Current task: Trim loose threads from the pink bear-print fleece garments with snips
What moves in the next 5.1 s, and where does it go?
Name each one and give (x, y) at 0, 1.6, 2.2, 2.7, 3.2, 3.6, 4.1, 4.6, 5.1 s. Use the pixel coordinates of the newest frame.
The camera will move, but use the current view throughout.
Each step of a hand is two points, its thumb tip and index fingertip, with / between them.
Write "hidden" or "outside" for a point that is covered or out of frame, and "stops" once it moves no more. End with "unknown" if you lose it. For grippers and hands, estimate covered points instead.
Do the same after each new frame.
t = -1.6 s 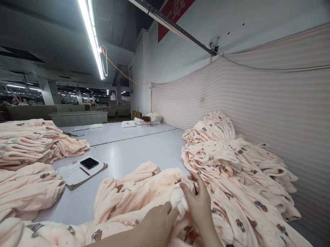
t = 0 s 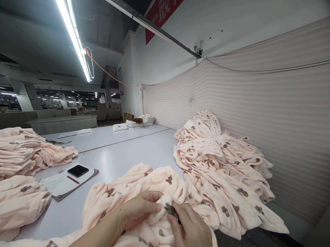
black thread snips: (173, 212) hidden hidden (173, 214) (175, 195) (167, 211) (163, 220) (163, 220) (161, 217)
pink bear-print fleece garment: (142, 206) (152, 191) (140, 204) (128, 217) (129, 211) (132, 212) (133, 215) (132, 215) (130, 217)
left hand: (164, 210)/(167, 204) (161, 211)/(166, 211) unknown
right hand: (173, 216)/(171, 205) (193, 175)/(194, 174) unknown

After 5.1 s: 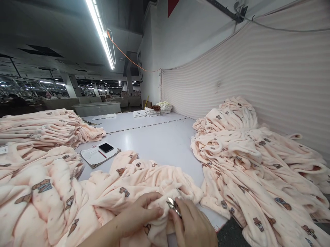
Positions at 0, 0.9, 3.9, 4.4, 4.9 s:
black thread snips: (174, 207) (185, 209) (185, 197) (184, 195) (187, 195)
pink bear-print fleece garment: (144, 199) (142, 202) (148, 189) (152, 187) (153, 187)
right hand: (178, 208)/(177, 199) (181, 205)/(177, 198) (180, 192)/(177, 189) (181, 195)/(179, 188) (180, 191)/(179, 184)

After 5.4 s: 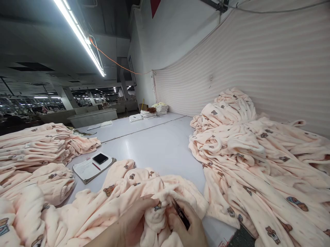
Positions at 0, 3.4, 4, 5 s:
black thread snips: (180, 213) (185, 238) (185, 230) (180, 224)
pink bear-print fleece garment: (142, 204) (141, 206) (136, 210) (132, 214)
left hand: (159, 200)/(162, 200) (180, 233)/(181, 215) unknown
right hand: (173, 210)/(172, 201) (179, 235)/(175, 221) (180, 230)/(177, 216) (177, 223)/(174, 216)

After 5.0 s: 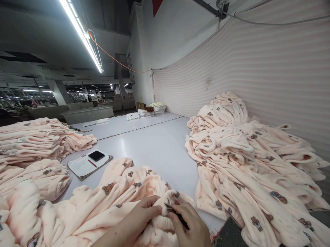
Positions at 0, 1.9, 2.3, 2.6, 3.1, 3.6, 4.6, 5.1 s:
black thread snips: (177, 215) (194, 213) (164, 180) (156, 199) (158, 211) (156, 203) (161, 201) (149, 209)
pink bear-print fleece garment: (133, 206) hidden (119, 224) (120, 220) (123, 214) (119, 212) (122, 217) (121, 217)
right hand: (174, 214)/(171, 208) (194, 210)/(189, 211) (161, 177)/(160, 178) (142, 205)/(144, 196) (155, 209)/(154, 197) (154, 205)/(150, 195) (156, 199)/(154, 198) (148, 210)/(143, 205)

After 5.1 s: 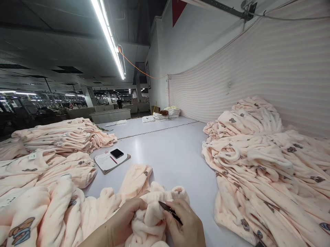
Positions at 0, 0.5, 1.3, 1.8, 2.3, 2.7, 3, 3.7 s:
black thread snips: (170, 211) (173, 214) (158, 220) (158, 219) (172, 219) (182, 220) (180, 220) hidden
pink bear-print fleece garment: (144, 213) (144, 214) (135, 216) (135, 215) (133, 219) (136, 222) (138, 221) (139, 222)
left hand: (149, 207)/(157, 204) (149, 211)/(155, 201) (145, 209)/(131, 210) (147, 215)/(133, 213) (146, 216)/(132, 215) (144, 224)/(132, 219) (152, 231)/(156, 226) (153, 204)/(150, 187)
right hand: (169, 212)/(164, 207) (169, 212)/(165, 208) (155, 221)/(153, 209) (154, 222)/(151, 212) unknown

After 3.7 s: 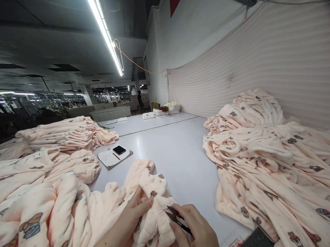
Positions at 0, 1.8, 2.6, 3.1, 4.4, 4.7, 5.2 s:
black thread snips: hidden (149, 174) (164, 167) (171, 172) (168, 179) (170, 169) (168, 169)
pink bear-print fleece garment: (144, 211) (130, 202) (151, 190) (155, 191) (154, 191) (155, 189) (146, 191)
left hand: (157, 195)/(154, 179) (132, 167)/(134, 169) (154, 186)/(150, 187) (153, 181)/(151, 179) (155, 181)/(155, 178) (152, 178)/(153, 175) (147, 173)/(149, 173)

